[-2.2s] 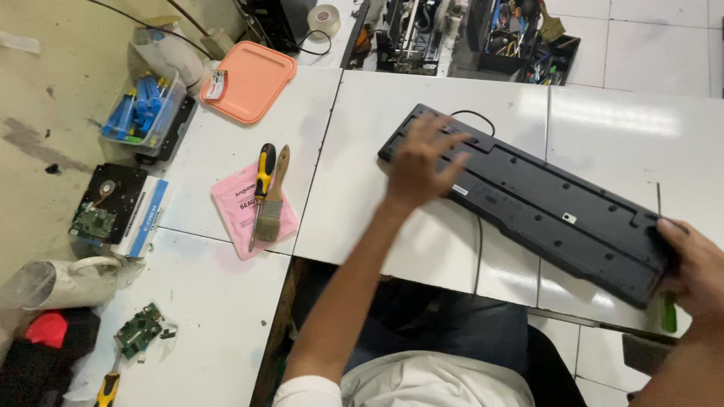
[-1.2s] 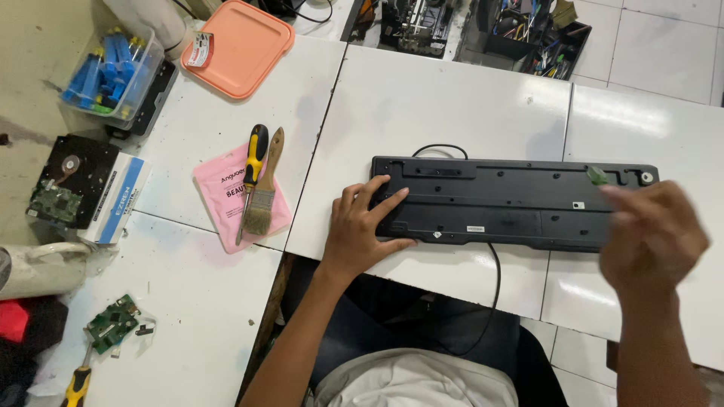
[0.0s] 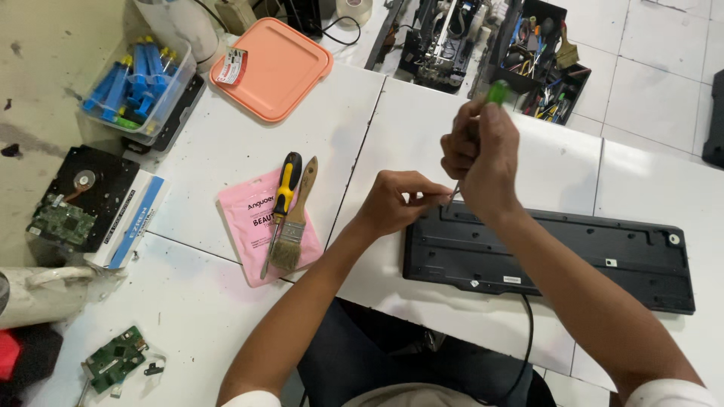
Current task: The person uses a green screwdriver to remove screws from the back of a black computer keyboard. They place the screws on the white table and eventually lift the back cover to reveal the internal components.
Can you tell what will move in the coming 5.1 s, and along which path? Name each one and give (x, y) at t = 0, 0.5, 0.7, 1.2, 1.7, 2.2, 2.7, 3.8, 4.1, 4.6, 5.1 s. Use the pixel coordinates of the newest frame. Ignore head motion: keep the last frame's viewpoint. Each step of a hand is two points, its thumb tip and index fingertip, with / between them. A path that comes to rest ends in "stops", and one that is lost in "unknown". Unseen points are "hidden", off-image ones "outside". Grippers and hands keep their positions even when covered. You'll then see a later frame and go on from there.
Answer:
green-handled screwdriver: (484, 127) (477, 139) (478, 150) (474, 144) (465, 168) (454, 161) (464, 159) (468, 161) (453, 183) stops
left hand: (448, 199)/(451, 189) (440, 199)/(442, 192) (438, 195)/(441, 190) (438, 193)/(442, 189) (438, 204)/(437, 197) (437, 208)/(431, 202) (436, 208)/(436, 201) (438, 208)/(438, 199) (435, 211)/(438, 202) (444, 203)/(447, 192) (445, 205)/(440, 197)
right hand: (496, 104)/(465, 124) (494, 134)/(466, 144) (486, 145)/(461, 150) (482, 142)/(458, 144) (471, 167)/(449, 166) (472, 161)/(446, 148) (456, 150)/(473, 138) (480, 161)/(465, 143) (458, 183)/(442, 174) (457, 174)/(451, 159) (464, 172)/(470, 165)

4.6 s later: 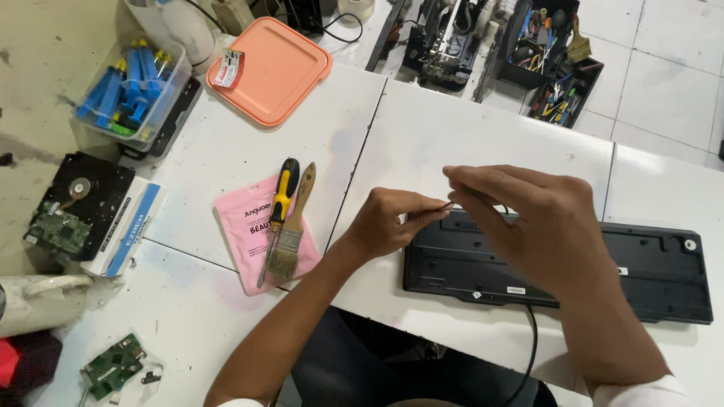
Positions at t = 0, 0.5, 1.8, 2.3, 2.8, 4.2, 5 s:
green-handled screwdriver: (454, 201) (456, 200) (484, 180) (522, 172) (563, 189) (549, 175) (557, 201)
left hand: (444, 216)/(447, 205) (446, 218)/(441, 209) (424, 223)/(428, 212) (424, 212)/(419, 216) (395, 190)/(396, 190) (499, 221)/(504, 212) (506, 226)/(513, 215)
right hand: (456, 193)/(450, 177) (464, 192)/(469, 185) (481, 160)/(494, 152) (527, 155)/(536, 143) (563, 178)/(577, 156) (539, 163)/(548, 150) (610, 195)/(550, 189)

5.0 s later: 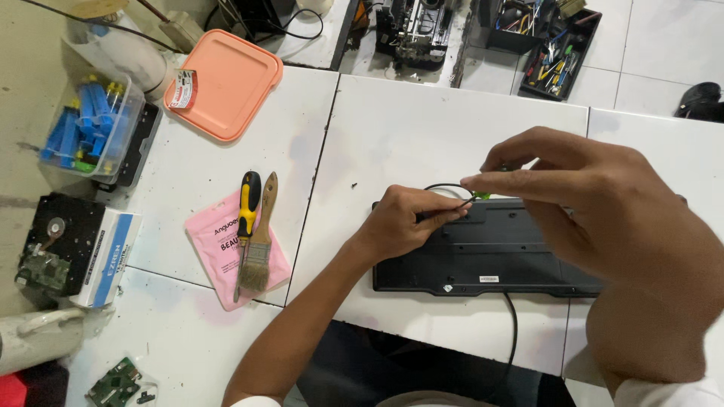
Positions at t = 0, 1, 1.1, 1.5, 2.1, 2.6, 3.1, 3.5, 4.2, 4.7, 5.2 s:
green-handled screwdriver: (481, 194) (506, 177) (510, 172) (536, 162) (541, 159) (657, 177) (681, 178) (672, 179) (672, 190) (689, 194) outside
left hand: (460, 217)/(466, 206) (442, 218)/(456, 195) (442, 213)/(461, 196) (433, 207)/(465, 185) (389, 180)/(403, 158) (485, 226)/(488, 203) (548, 271)/(553, 248) (574, 218)/(583, 207) (598, 217)/(586, 207) (557, 231)/(562, 203) (542, 209)/(540, 210)
right hand: (536, 182)/(469, 184) (506, 171)/(511, 157) (515, 163)/(515, 152) (543, 145)/(539, 131) (550, 146)/(543, 134) (677, 159)/(670, 148) (685, 162)/(689, 163) (666, 167)/(673, 157) (647, 186)/(667, 164) (691, 180)/(704, 165) outside

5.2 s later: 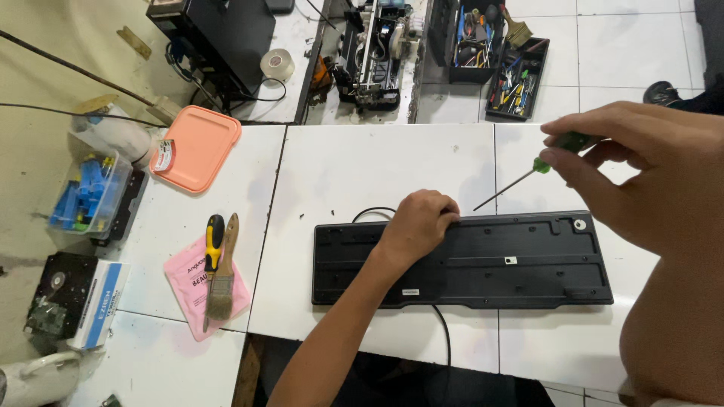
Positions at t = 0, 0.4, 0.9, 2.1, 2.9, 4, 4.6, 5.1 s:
green-handled screwdriver: (540, 166) (537, 165) (534, 167) (563, 164) (558, 156) (583, 175) (591, 189) (580, 186)
left hand: (456, 216)/(457, 217) (449, 220)/(450, 226) (452, 228)/(456, 225) (446, 197)/(460, 184) (518, 215)/(529, 216) (527, 217)/(545, 209) (537, 219)/(549, 215) (534, 218)/(531, 216)
right hand: (546, 141)/(545, 126) (537, 153)/(545, 139) (539, 150)/(540, 131) (561, 145)/(566, 131) (556, 138)/(562, 119) (592, 159)/(596, 141) (604, 185)/(566, 163) (579, 197)/(575, 181)

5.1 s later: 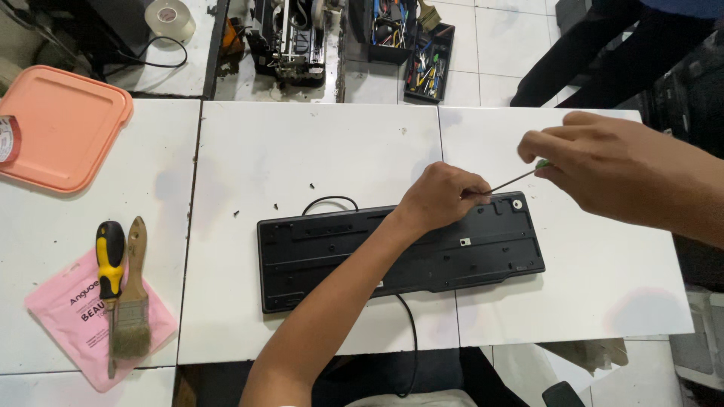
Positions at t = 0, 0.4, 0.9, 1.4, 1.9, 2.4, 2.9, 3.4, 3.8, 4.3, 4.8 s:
black computer keyboard: (405, 250) (405, 250) (405, 250) (405, 250) (405, 250) (363, 293) (354, 298) stops
green-handled screwdriver: (541, 167) (543, 167) (511, 147) (484, 119) (451, 122) (334, 154) (411, 156) (514, 177) (511, 177) (515, 176) (516, 179)
left hand: (487, 198)/(485, 196) (496, 201)/(502, 194) (495, 197)/(484, 190) (490, 185)/(483, 173) (457, 197)/(451, 190) (390, 201)/(378, 190) (425, 211)/(421, 197) (493, 215)/(496, 206) (485, 215)/(491, 206) stops
right hand: (540, 178)/(537, 163) (553, 175)/(539, 167) (533, 165)/(530, 97) (477, 213)/(476, 202) (461, 221)/(456, 217) (375, 186)/(377, 177) (437, 179)/(420, 166) (506, 178)/(509, 185) stops

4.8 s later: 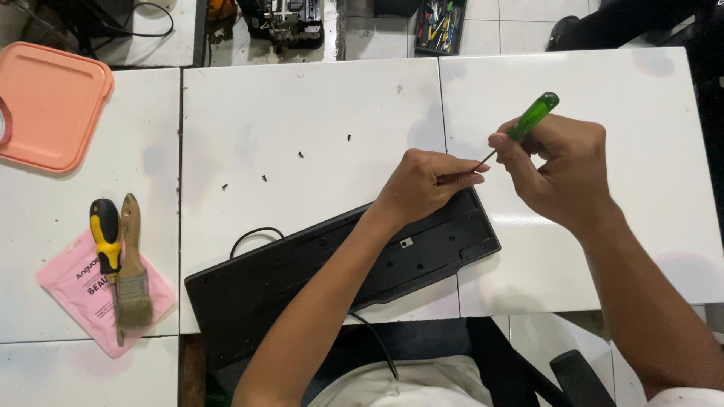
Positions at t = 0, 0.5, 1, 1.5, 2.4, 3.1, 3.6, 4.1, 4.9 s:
green-handled screwdriver: (511, 138) (511, 138) (516, 144) (533, 150) (545, 153) (513, 162) (438, 85) (454, 80) (400, 46)
left hand: (480, 180)/(485, 168) (479, 182)/(484, 171) (481, 182)/(488, 165) (481, 180)/(486, 169) (481, 183)/(492, 173) (482, 187)/(479, 177) (453, 148)/(449, 139) (451, 152)/(449, 141) (428, 117)/(424, 104)
right hand: (495, 135)/(502, 144) (495, 136)/(501, 143) (516, 140)/(527, 129) (536, 143)/(536, 143) (534, 161)/(527, 117) (505, 165)/(491, 140) (466, 201)/(459, 180) (461, 188)/(456, 181) (408, 123)/(404, 115)

